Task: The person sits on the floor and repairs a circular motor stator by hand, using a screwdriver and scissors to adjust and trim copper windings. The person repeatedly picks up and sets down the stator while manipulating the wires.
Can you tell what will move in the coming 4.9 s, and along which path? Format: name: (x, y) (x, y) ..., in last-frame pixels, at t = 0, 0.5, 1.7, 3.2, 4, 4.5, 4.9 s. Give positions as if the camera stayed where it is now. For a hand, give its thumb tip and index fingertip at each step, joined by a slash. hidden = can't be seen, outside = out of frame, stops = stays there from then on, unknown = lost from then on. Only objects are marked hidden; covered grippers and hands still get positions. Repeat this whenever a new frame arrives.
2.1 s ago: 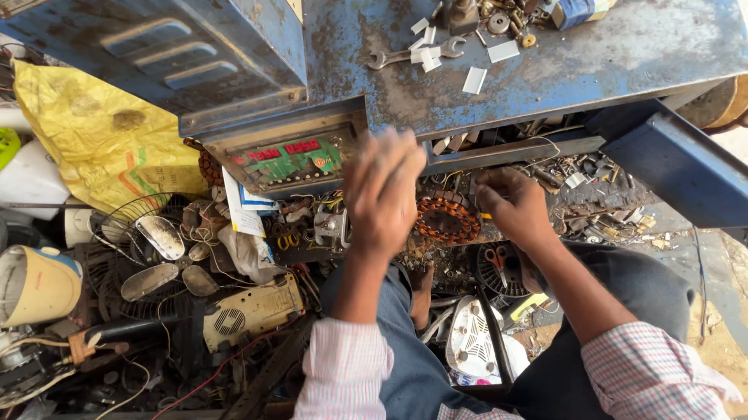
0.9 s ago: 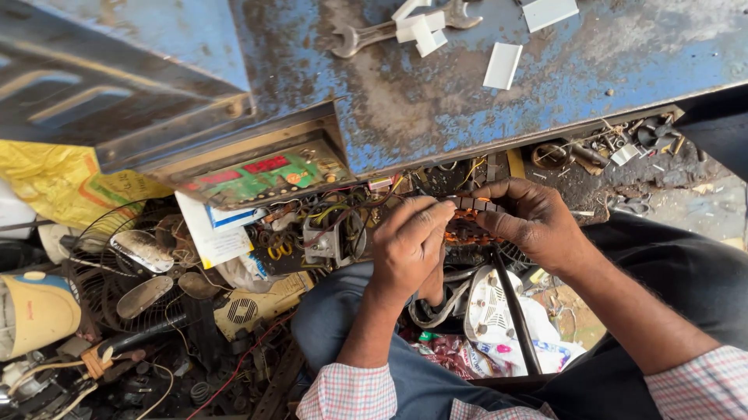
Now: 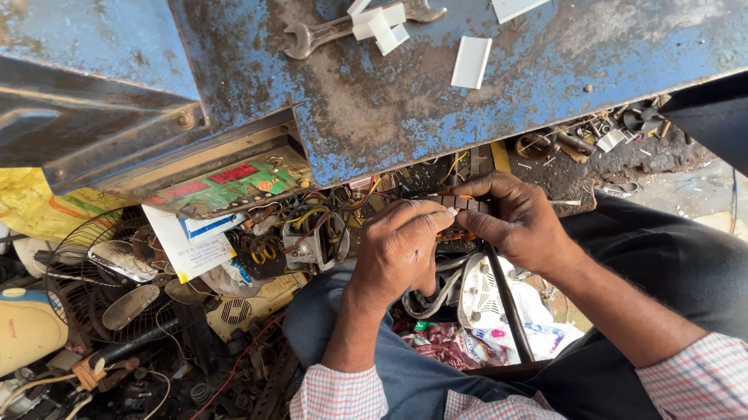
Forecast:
round copper-wound motor stator: (460, 217) (458, 212) (431, 243) (440, 234) (444, 261) stops
left hand: (438, 232)/(447, 214) (443, 230)/(453, 207) (414, 212)/(414, 194) (416, 225)/(428, 226) (378, 89)/(332, 25) (293, 98)/(280, 95) (434, 270)/(431, 270)
right hand: (464, 218)/(456, 195) (457, 214)/(451, 197) (444, 220)/(432, 194) (449, 224)/(445, 204) (462, 221)/(492, 156) (508, 199)/(517, 166) (473, 259)/(483, 225)

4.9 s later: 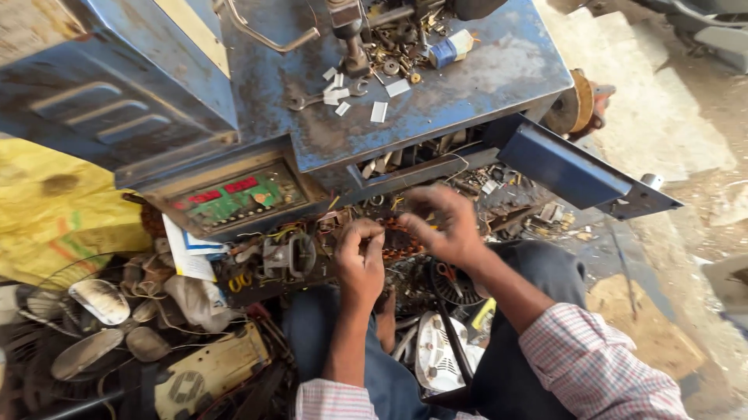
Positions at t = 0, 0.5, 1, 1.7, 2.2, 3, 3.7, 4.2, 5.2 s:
round copper-wound motor stator: (396, 239) (396, 239) (396, 239) (396, 223) (399, 220) (400, 221) (401, 226) (405, 225) (392, 227)
small white insulation strip: hidden hidden (368, 226) (385, 209) (391, 207) (390, 207) hidden hidden (394, 214)
left hand: (381, 230)/(379, 226) (382, 230)/(380, 226) (366, 225)/(364, 216) (379, 213)/(379, 208) (384, 214)/(388, 207) (384, 217)/(390, 209) (384, 220)/(390, 212) (385, 218)/(389, 209) (387, 218)/(381, 199)
right hand: (404, 218)/(409, 197) (388, 233)/(391, 231) (410, 227)/(415, 206) (399, 219)/(395, 210) (400, 222)/(398, 209) (399, 220)/(397, 209) (401, 211)/(396, 205) (405, 199)/(407, 205) (400, 222)/(397, 206)

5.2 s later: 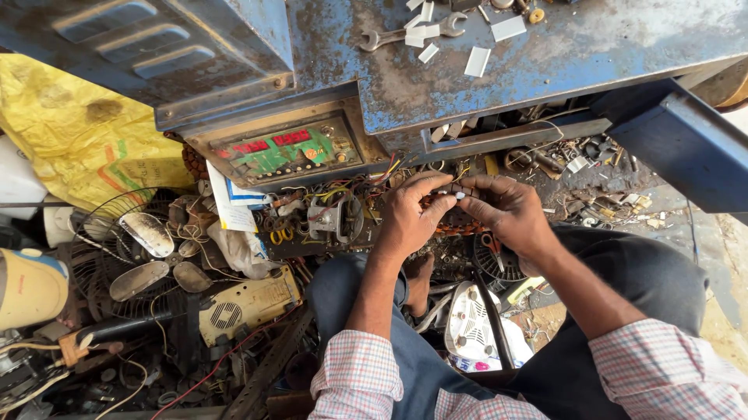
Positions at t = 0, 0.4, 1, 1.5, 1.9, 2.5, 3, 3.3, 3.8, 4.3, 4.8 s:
round copper-wound motor stator: (455, 211) (454, 213) (450, 217) (449, 220) (446, 223) (446, 223) (443, 217) (440, 217) (455, 215) stops
left hand: (451, 199)/(447, 176) (449, 197)/(446, 183) (444, 196)/(442, 177) (441, 207)/(433, 178) (428, 204)/(435, 179) (429, 200)/(432, 183) (420, 190)/(419, 184) (458, 221)/(398, 167) (480, 236)/(436, 167) (479, 238)/(428, 162) (445, 203)/(437, 184)
right hand: (466, 207)/(463, 186) (459, 201)/(460, 187) (464, 196)/(460, 182) (462, 197)/(460, 185) (466, 208)/(465, 192) (473, 182)/(470, 178) (495, 159)/(489, 157) (523, 141)/(528, 133) (475, 196)/(471, 189) (473, 196)/(475, 189) (503, 169)/(502, 168)

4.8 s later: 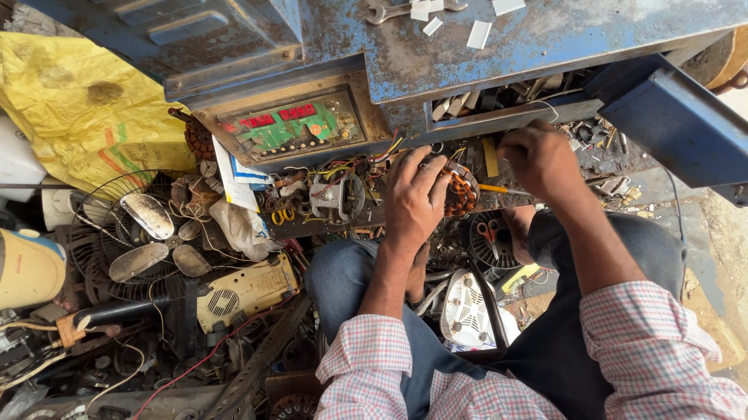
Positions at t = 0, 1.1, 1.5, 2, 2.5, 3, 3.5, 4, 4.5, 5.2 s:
round copper-wound motor stator: (453, 190) (471, 184) stops
left hand: (447, 179)/(440, 160) (469, 167)/(462, 160) (450, 160)/(444, 161) (432, 157)/(425, 155) (430, 159)/(423, 157) (433, 164)/(426, 162) (434, 165)/(427, 161) (467, 171)/(465, 159) (427, 159)/(423, 156) (427, 161)/(423, 156)
right hand: (504, 148)/(503, 147) (475, 164)/(469, 159) (484, 154)/(488, 150) (475, 157)/(478, 155) (470, 161)/(472, 160) (469, 161)/(469, 162) (468, 157)/(466, 161) (472, 167)/(466, 167) (478, 151)/(480, 150) (475, 153)/(477, 147)

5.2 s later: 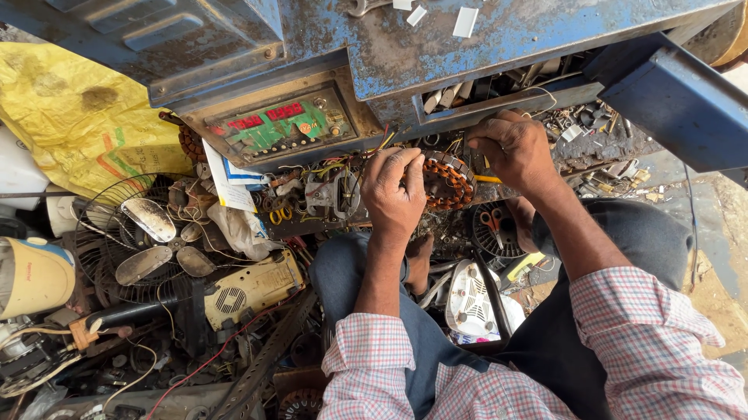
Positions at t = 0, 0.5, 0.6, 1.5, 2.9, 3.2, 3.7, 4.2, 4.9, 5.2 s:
left hand: (421, 155)/(415, 149) (421, 156)/(416, 151) (421, 158)/(417, 152) (419, 162)/(421, 163) (466, 217)/(470, 209) (453, 173)/(452, 165) (459, 168)/(457, 165) (464, 171)/(461, 167) (468, 177)/(465, 169) (465, 179)/(462, 174)
right hand: (471, 143)/(472, 137) (466, 149)/(468, 145) (464, 150)/(467, 146) (463, 153)/(469, 152) (476, 186)/(468, 169) (470, 187)/(469, 182) (486, 173)/(480, 173) (489, 172)/(488, 172) (479, 182)/(476, 170) (477, 187)/(487, 179)

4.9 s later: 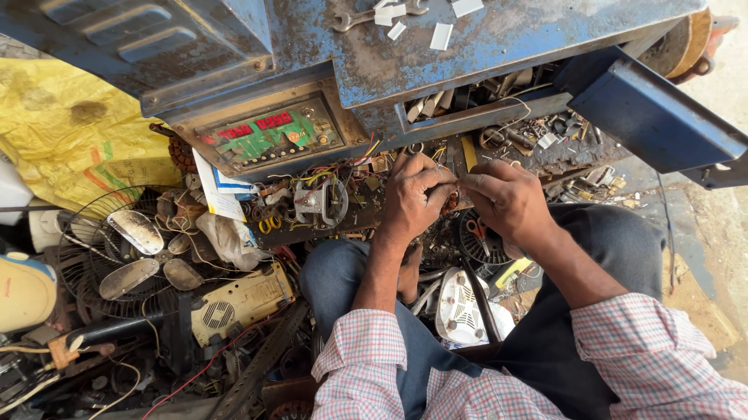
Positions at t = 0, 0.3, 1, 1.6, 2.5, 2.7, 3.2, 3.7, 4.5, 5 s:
left hand: (455, 186)/(451, 179) (452, 188)/(449, 184) (454, 184)/(451, 183) (455, 184)/(452, 183) (459, 220)/(458, 216) (443, 184)/(444, 176) (446, 178)/(448, 171) (459, 188)/(465, 166) (449, 187)/(452, 178) (448, 179)/(446, 175)
right hand: (465, 191)/(461, 179) (464, 196)/(473, 188) (459, 201)/(467, 188) (465, 192)/(464, 190) (455, 209)/(447, 197) (453, 201)/(451, 200) (476, 175)/(469, 185) (471, 180)/(468, 189) (469, 180)/(465, 187) (483, 175)/(474, 179)

